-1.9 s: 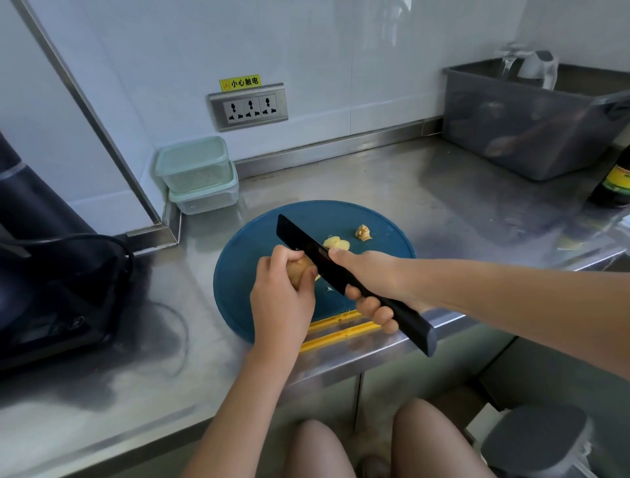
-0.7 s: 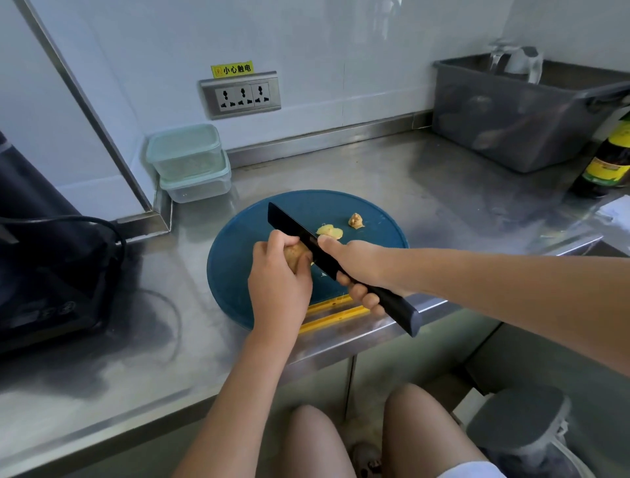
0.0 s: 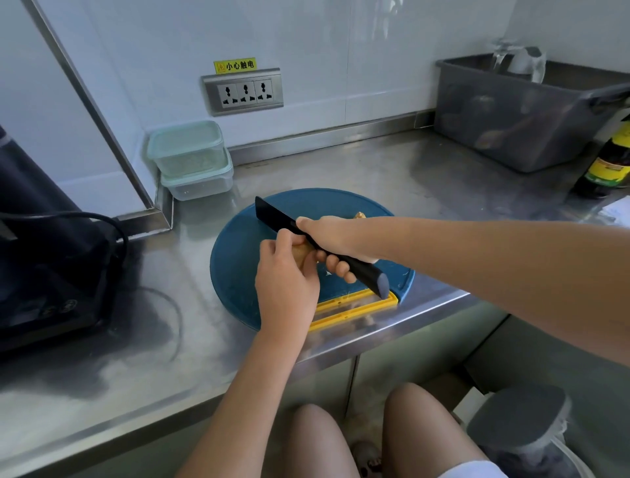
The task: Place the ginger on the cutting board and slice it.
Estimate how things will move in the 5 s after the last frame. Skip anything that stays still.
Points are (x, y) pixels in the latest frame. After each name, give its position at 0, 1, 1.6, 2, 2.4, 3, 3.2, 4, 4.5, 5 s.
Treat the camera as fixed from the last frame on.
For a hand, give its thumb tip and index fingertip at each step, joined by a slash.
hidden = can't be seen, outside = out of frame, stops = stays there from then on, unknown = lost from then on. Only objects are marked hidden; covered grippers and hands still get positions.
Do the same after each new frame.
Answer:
black kitchen knife: (309, 241) (320, 248) (335, 206) (334, 232) (319, 236) (322, 238) (317, 241) (331, 243) (330, 241) (318, 240)
right hand: (295, 219)/(320, 253) (311, 225)/(340, 263) (323, 212)/(351, 229) (339, 211)/(347, 236) (334, 244)/(346, 263) (336, 240)/(336, 263) (330, 244)/(334, 269) (331, 233)/(358, 282) (319, 218)/(355, 260) (304, 214)/(339, 254)

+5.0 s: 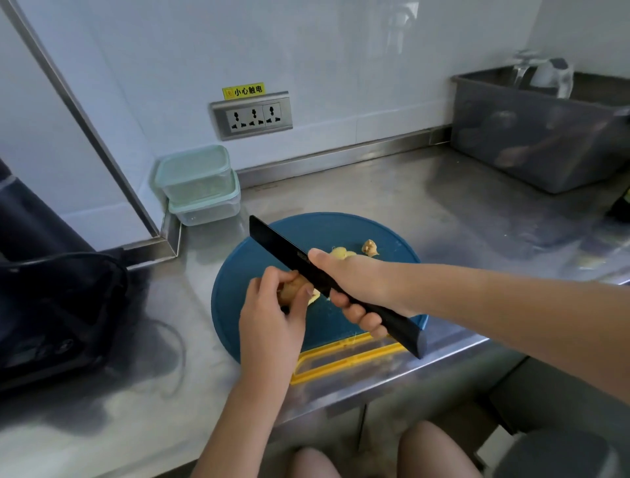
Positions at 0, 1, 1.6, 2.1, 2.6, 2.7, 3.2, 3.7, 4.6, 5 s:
black kitchen knife: (322, 280) (326, 291) (317, 274) (333, 289) (309, 274) (327, 289) (330, 291) (317, 283) (312, 284) (352, 311)
right hand: (308, 251)/(344, 296) (313, 267)/(354, 318) (299, 248)/(337, 290) (318, 262)/(362, 307) (294, 250)/(331, 293) (311, 261)/(351, 306) (318, 263)/(358, 309) (305, 260)/(341, 306) (298, 260)/(338, 299) (332, 281)/(380, 330)

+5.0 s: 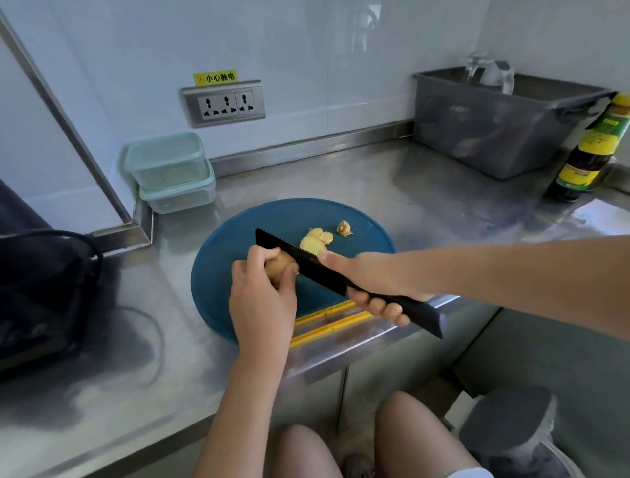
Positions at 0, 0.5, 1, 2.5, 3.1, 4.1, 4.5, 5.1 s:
black kitchen knife: (332, 279) (334, 283) (318, 275) (344, 218) (301, 251) (298, 253) (300, 253) (309, 267)
right hand: (312, 253)/(358, 293) (316, 257)/(366, 299) (300, 249)/(347, 285) (340, 196)/(373, 244) (317, 259)/(357, 292) (312, 265)/(353, 303) (314, 257)/(353, 296) (308, 259)/(345, 301)

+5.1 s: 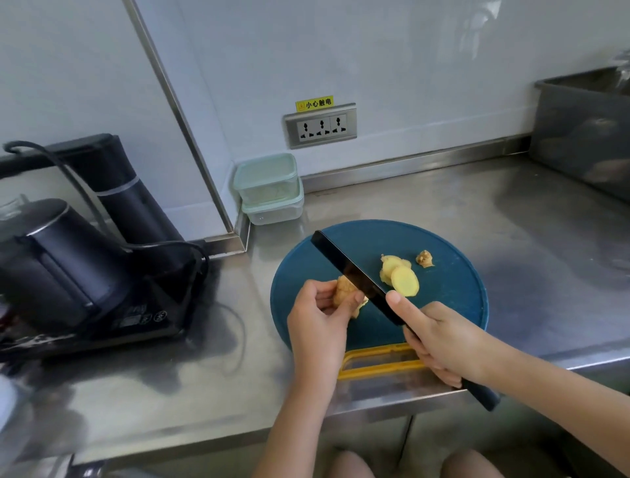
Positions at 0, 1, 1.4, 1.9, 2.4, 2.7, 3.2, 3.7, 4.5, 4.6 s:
black kitchen knife: (382, 304) (372, 289) (385, 306) (390, 312) (358, 287) (368, 300) (390, 319) (360, 293) (391, 318) (380, 308)
right hand: (381, 296)/(418, 346) (357, 267)/(404, 309) (372, 279)/(421, 330) (379, 287)/(428, 343) (342, 261)/(384, 306) (358, 278)/(403, 329) (377, 296)/(429, 352) (340, 265)/(381, 311) (371, 287)/(424, 339) (359, 279)/(409, 327)

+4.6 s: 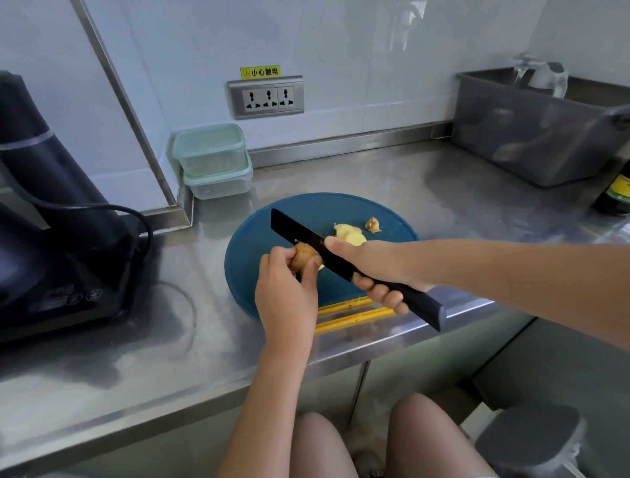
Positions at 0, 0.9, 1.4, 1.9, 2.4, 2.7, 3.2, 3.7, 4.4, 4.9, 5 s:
black kitchen knife: (341, 264) (347, 274) (339, 266) (349, 273) (346, 273) (291, 241) (334, 267) (381, 225) (368, 244) (343, 242) (343, 239)
left hand: (315, 255)/(299, 253) (315, 257)/(295, 238) (316, 258)/(296, 243) (310, 255)/(294, 243) (316, 258)/(297, 246) (313, 257)/(296, 248) (300, 255)/(287, 237) (323, 259)/(301, 235) (312, 258)/(301, 242) (319, 256)/(302, 248) (318, 256)/(300, 248)
right hand: (320, 239)/(367, 279) (331, 250)/(379, 291) (318, 240)/(362, 277) (328, 250)/(378, 289) (324, 250)/(373, 286) (292, 237)/(332, 272) (321, 245)/(362, 283) (376, 201)/(407, 250) (365, 233)/(397, 281) (356, 246)/(391, 289) (355, 244)/(391, 285)

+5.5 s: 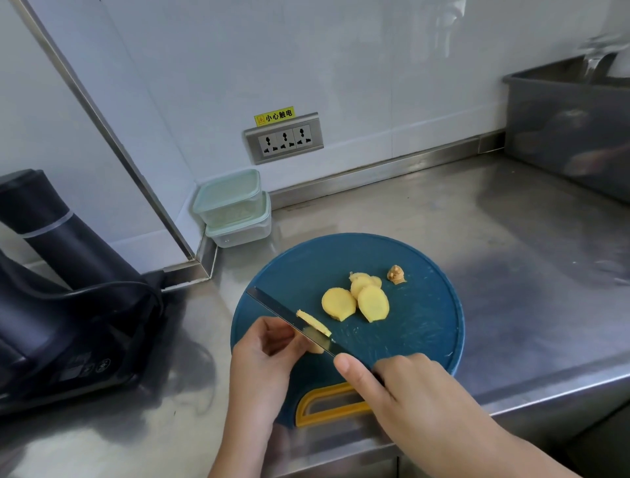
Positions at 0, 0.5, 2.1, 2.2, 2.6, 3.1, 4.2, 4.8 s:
black kitchen knife: (334, 348) (330, 345) (325, 333) (325, 331) (349, 346) (342, 338) (344, 337) (310, 320)
right hand: (337, 366)/(378, 406) (337, 363)/(379, 408) (316, 323)/(362, 365) (315, 323)/(364, 365) (349, 345)/(402, 387) (340, 333)/(394, 380) (352, 328)/(383, 366) (307, 318)/(373, 363)

